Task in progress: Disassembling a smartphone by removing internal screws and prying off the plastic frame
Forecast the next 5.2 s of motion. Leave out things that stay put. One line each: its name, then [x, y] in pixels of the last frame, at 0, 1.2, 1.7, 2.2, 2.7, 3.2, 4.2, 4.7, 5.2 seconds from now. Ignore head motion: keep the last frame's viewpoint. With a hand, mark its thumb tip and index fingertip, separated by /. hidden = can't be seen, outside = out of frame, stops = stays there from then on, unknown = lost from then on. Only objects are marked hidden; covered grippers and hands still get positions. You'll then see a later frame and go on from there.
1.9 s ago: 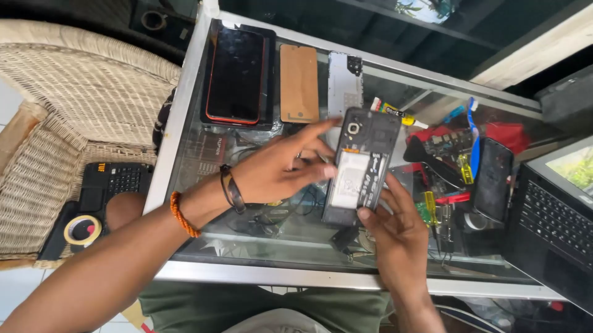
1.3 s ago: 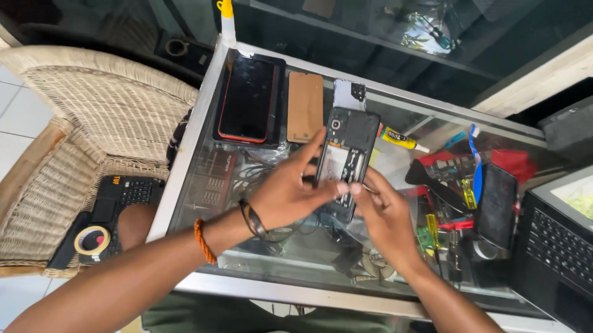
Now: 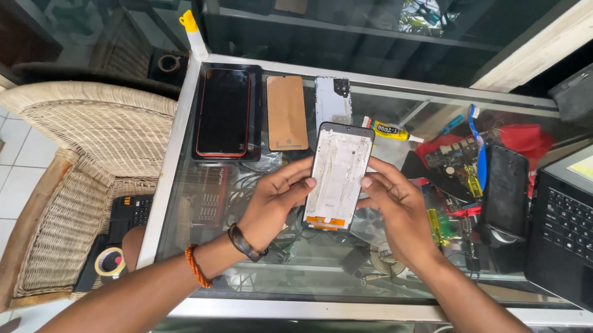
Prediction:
opened black smartphone with exposed battery: [338, 177] [340, 178] [342, 181] [340, 185] [333, 193] [326, 199] [317, 178] [327, 185] [328, 197]
left hand: [314, 179]/[321, 154] [318, 183]/[320, 156] [317, 185]/[322, 158] [316, 187]/[320, 160] [340, 222]/[319, 145] [339, 218]/[329, 153] [296, 165]/[323, 159] [332, 206]/[311, 142] [341, 242]/[328, 159]
right hand: [363, 181]/[361, 157] [369, 183]/[365, 158] [370, 184]/[364, 159] [369, 188]/[362, 162] [350, 207]/[343, 175] [344, 214]/[338, 179] [346, 201]/[339, 182] [349, 201]/[345, 195] [336, 207]/[353, 159]

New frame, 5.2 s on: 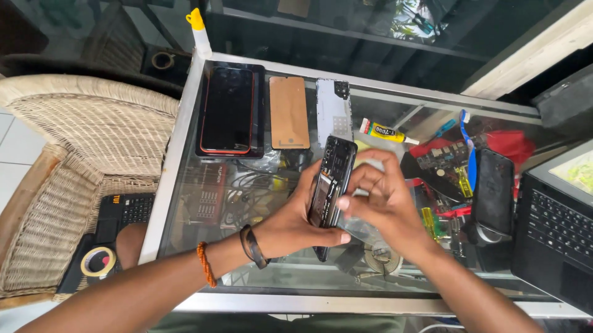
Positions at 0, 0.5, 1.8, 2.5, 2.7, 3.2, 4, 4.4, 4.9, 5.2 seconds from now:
opened black smartphone with exposed battery: [332, 194] [330, 193] [345, 233] [343, 231] [339, 225] [339, 218] [336, 196] [336, 192] [340, 190] [342, 190]
left hand: [345, 237]/[332, 158] [345, 237]/[332, 152] [327, 229]/[360, 192] [326, 223]/[358, 189] [328, 226]/[353, 178] [329, 241]/[351, 167] [342, 244]/[339, 155] [340, 237]/[338, 155] [341, 232]/[339, 151] [343, 236]/[346, 154]
right hand: [340, 204]/[357, 158] [345, 184]/[353, 135] [364, 249]/[362, 214] [364, 239]/[359, 215] [359, 244]/[353, 199] [374, 259]/[354, 177] [332, 224]/[343, 155] [331, 219]/[341, 159] [335, 215]/[341, 160] [343, 210]/[360, 151]

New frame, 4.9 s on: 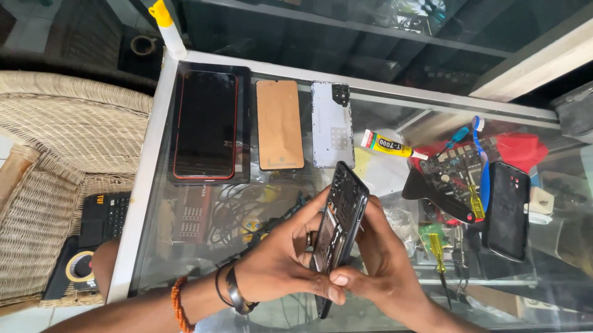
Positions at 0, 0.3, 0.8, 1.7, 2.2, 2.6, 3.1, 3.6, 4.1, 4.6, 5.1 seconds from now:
opened black smartphone with exposed battery: [339, 235] [341, 236] [334, 229] [307, 199] [334, 195] [347, 187] [350, 188] [355, 185] [404, 157] [325, 242] [318, 252]
left hand: [341, 296]/[338, 182] [343, 300]/[346, 185] [342, 285]/[337, 185] [302, 207]/[311, 186] [323, 251]/[310, 165] [336, 276]/[328, 179] [319, 275]/[323, 179] [307, 260]/[321, 181] [293, 220]/[306, 172] [302, 246]/[311, 174] [294, 321]/[323, 204]
right hand: [333, 272]/[340, 194] [343, 267]/[363, 185] [344, 252]/[358, 196] [312, 284]/[320, 210] [356, 214]/[348, 206] [371, 204]/[363, 193] [378, 209]/[364, 178] [380, 211]/[368, 178] [432, 189]/[424, 165] [347, 252]/[339, 240] [336, 256]/[341, 254]

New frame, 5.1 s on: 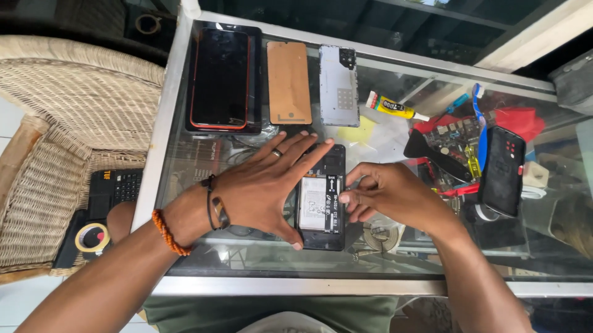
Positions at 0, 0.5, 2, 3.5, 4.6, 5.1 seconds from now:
yellow-handled screwdriver: [439, 205] [439, 205] [432, 122] [426, 153] [407, 169] [401, 174]
left hand: [300, 255]/[330, 144] [302, 252]/[329, 144] [303, 242]/[332, 141] [355, 190]/[353, 165] [351, 185]/[349, 179] [350, 188]/[344, 182]
right hand: [339, 197]/[344, 196] [458, 167]/[468, 154] [424, 129]/[443, 115] [428, 161]/[445, 143] [405, 179]/[430, 161] [401, 184]/[426, 167]

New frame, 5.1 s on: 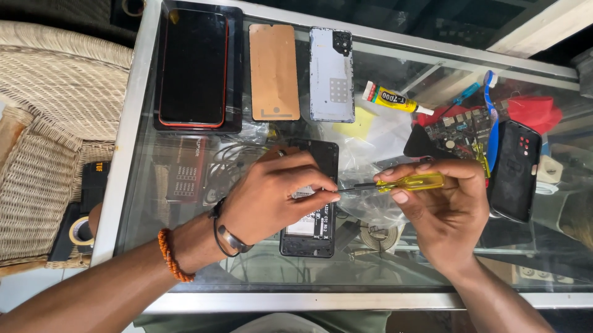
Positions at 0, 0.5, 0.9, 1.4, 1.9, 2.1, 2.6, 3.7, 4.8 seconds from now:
yellow-handled screwdriver: [397, 185] [390, 190] [385, 196] [400, 185] [405, 132] [382, 141] [390, 163] [374, 157] [373, 156]
left hand: [339, 198]/[332, 192] [339, 198]/[330, 195] [337, 198]/[328, 194] [313, 183]/[331, 155] [307, 213]/[317, 147] [310, 213]/[319, 141] [317, 173]/[327, 145] [308, 157]/[322, 142] [297, 144]/[318, 137]
right hand: [397, 195]/[426, 176] [386, 202]/[416, 181] [381, 208]/[412, 186] [397, 196]/[430, 174] [401, 138]/[446, 109] [381, 147]/[416, 116] [392, 166]/[426, 146] [370, 165]/[398, 142] [372, 163]/[397, 141]

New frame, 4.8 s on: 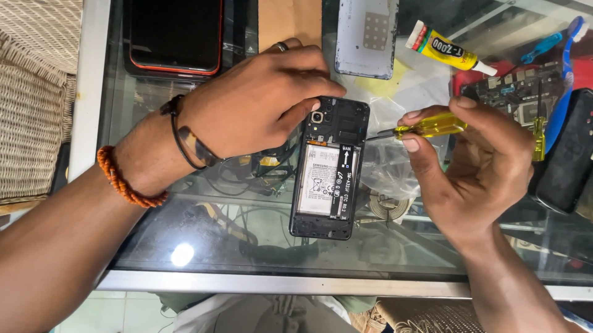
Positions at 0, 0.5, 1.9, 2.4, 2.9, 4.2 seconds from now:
yellow-handled screwdriver: [419, 129] [411, 131] [398, 138] [397, 142] [389, 140] [392, 139]
left hand: [315, 101]/[344, 94] [324, 131]/[342, 97] [323, 129]/[346, 96] [393, 156]/[380, 133] [387, 160]/[389, 129] [391, 157]/[385, 136]
right hand: [414, 137]/[461, 111] [405, 141]/[444, 114] [405, 140]/[404, 110] [381, 151]/[422, 124] [405, 149]/[402, 118] [394, 148]/[405, 120]

